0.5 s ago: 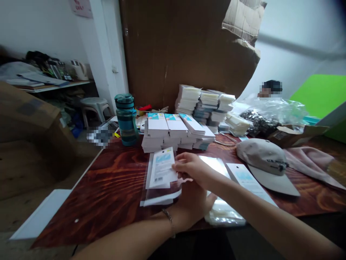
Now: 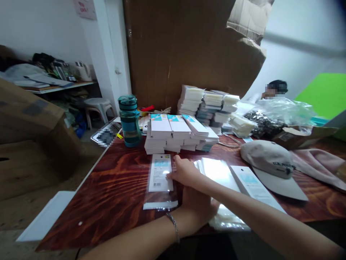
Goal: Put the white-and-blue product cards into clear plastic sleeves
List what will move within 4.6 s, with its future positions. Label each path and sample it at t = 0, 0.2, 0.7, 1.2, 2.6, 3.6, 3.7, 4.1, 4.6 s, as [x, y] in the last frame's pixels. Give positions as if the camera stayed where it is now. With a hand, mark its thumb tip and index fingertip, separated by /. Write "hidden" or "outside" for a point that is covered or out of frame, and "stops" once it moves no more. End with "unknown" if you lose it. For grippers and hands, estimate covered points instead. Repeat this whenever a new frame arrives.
white-and-blue product card: [253, 186] [253, 186] [257, 189] [275, 186] [249, 203] [229, 171] [228, 169] [223, 167] [219, 163]
clear plastic sleeve: hidden hidden [223, 190] [223, 185] [214, 168] [213, 165] [212, 164] [216, 164] [216, 163]
left hand: [215, 194]/[207, 176] [219, 187]/[207, 186] [211, 182]/[206, 186] [210, 180]/[207, 176] [223, 176]/[226, 177] [226, 175]/[230, 176] [228, 176]/[230, 177] [232, 182]/[232, 184] [227, 186]/[230, 191]
right hand: [168, 174]/[171, 164] [205, 154]/[207, 147] [261, 191]/[262, 197] [285, 183]/[275, 180] [257, 187]/[250, 185] [253, 189]/[251, 193] [250, 186]/[250, 190] [243, 183]/[245, 188] [240, 182]/[239, 182]

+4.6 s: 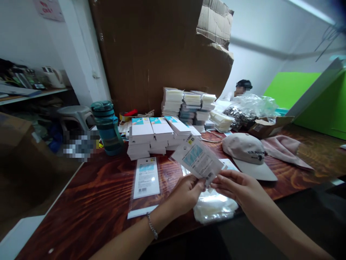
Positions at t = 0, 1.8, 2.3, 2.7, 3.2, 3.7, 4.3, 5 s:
white-and-blue product card: [198, 160] [146, 179] [146, 179] [148, 177] stops
clear plastic sleeve: [197, 160] [146, 186] stops
white-and-blue product card: [229, 167] [229, 167] [229, 167] [229, 167] [253, 177] [268, 214] [238, 186] [224, 183]
clear plastic sleeve: hidden hidden hidden [208, 186] [195, 168] [196, 162] [194, 165] [197, 170]
left hand: [207, 181]/[211, 185] [202, 187]/[201, 180] [200, 183]/[196, 177] [197, 182]/[193, 187] [198, 171]/[193, 172] [198, 169]/[199, 168] [201, 172]/[205, 170] [193, 164]/[194, 164]
right hand: [215, 175]/[216, 176] [152, 182]/[153, 172] [153, 182]/[147, 172] [233, 174]/[236, 169] [241, 185]/[245, 178] [238, 189]/[237, 198] [239, 186]/[233, 187] [229, 203]/[230, 213]

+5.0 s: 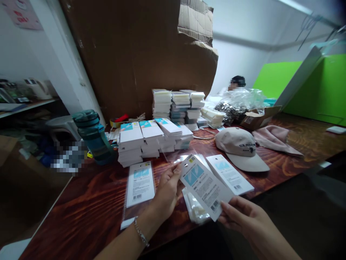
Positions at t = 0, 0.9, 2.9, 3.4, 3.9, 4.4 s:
white-and-blue product card: [205, 186] [188, 162] [140, 187] stops
clear plastic sleeve: [187, 172] [185, 160] [140, 195] [140, 192] stops
white-and-blue product card: [229, 174] [229, 174] [229, 174] [229, 174] [229, 174] [235, 170]
clear plastic sleeve: hidden hidden hidden [203, 187] [203, 187] [192, 169]
left hand: [183, 166]/[184, 166] [190, 172]/[196, 169] [191, 191]/[190, 179] [194, 186]/[186, 179] [194, 177]/[182, 176] [188, 160]/[187, 165]
right hand: [220, 201]/[223, 211] [200, 179]/[201, 183] [148, 184]/[149, 174] unknown

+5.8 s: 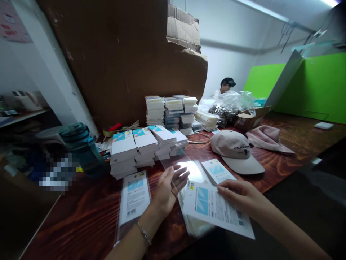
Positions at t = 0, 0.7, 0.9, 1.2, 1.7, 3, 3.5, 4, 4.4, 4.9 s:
white-and-blue product card: [217, 208] [204, 182] [201, 179] [192, 173] [185, 168] [131, 196] [130, 206] [133, 205] stops
clear plastic sleeve: [180, 172] [171, 171] [174, 170] [175, 169] [179, 167] [132, 201] [130, 212] stops
white-and-blue product card: [218, 172] [218, 172] [218, 172] [218, 172] [218, 172] [218, 172] [218, 172] [219, 180] [232, 171] [220, 206]
clear plastic sleeve: hidden hidden hidden hidden hidden hidden hidden [196, 196] [182, 173] [181, 171]
left hand: [175, 168]/[179, 168] [178, 170]/[179, 169] [181, 170]/[184, 169] [185, 172]/[193, 173] [191, 176]/[200, 180] unknown
right hand: [216, 188]/[217, 196] [225, 195]/[225, 201] [218, 191]/[220, 198] [208, 186]/[210, 192] [200, 182]/[203, 188] [137, 185]/[140, 176] [136, 200]/[137, 189] [225, 182]/[228, 182] [238, 171]/[236, 169] [216, 189]/[214, 194]

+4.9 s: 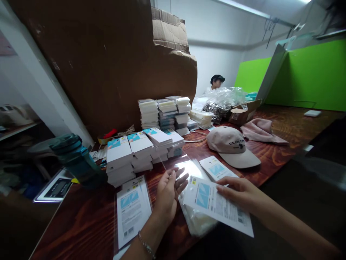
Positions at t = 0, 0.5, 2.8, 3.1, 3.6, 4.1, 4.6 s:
white-and-blue product card: [217, 204] [211, 198] [130, 207] [129, 211] [134, 207] stops
clear plastic sleeve: [178, 172] [178, 172] [132, 215] [130, 219] [134, 216] stops
white-and-blue product card: [217, 170] [217, 170] [217, 170] [217, 170] [222, 177] [227, 171] [223, 204]
clear plastic sleeve: hidden hidden hidden hidden [199, 193] [191, 185] [183, 176]
right hand: [214, 186]/[212, 191] [214, 182]/[211, 184] [142, 197]/[142, 187] [145, 198]/[144, 191] [227, 179]/[230, 177] [236, 169]/[234, 167] [221, 185]/[221, 192]

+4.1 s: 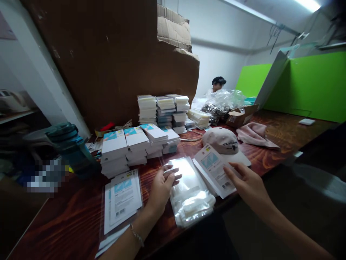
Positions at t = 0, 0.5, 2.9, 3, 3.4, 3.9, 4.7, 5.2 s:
white-and-blue product card: [216, 170] [208, 198] [123, 186] [119, 197] [117, 201] [122, 197] stops
clear plastic sleeve: [181, 181] [174, 172] [126, 199] [121, 207] [117, 209] [121, 202] stops
white-and-blue product card: hidden [203, 178] [203, 178] [203, 178] [203, 178] [203, 178] [214, 173] [216, 178]
right hand: [225, 168]/[223, 166] [208, 182]/[209, 189] [131, 185]/[140, 175] [125, 194]/[130, 183] [129, 203]/[125, 190] [157, 167]/[156, 162] [220, 175]/[223, 169] [225, 172]/[221, 170]

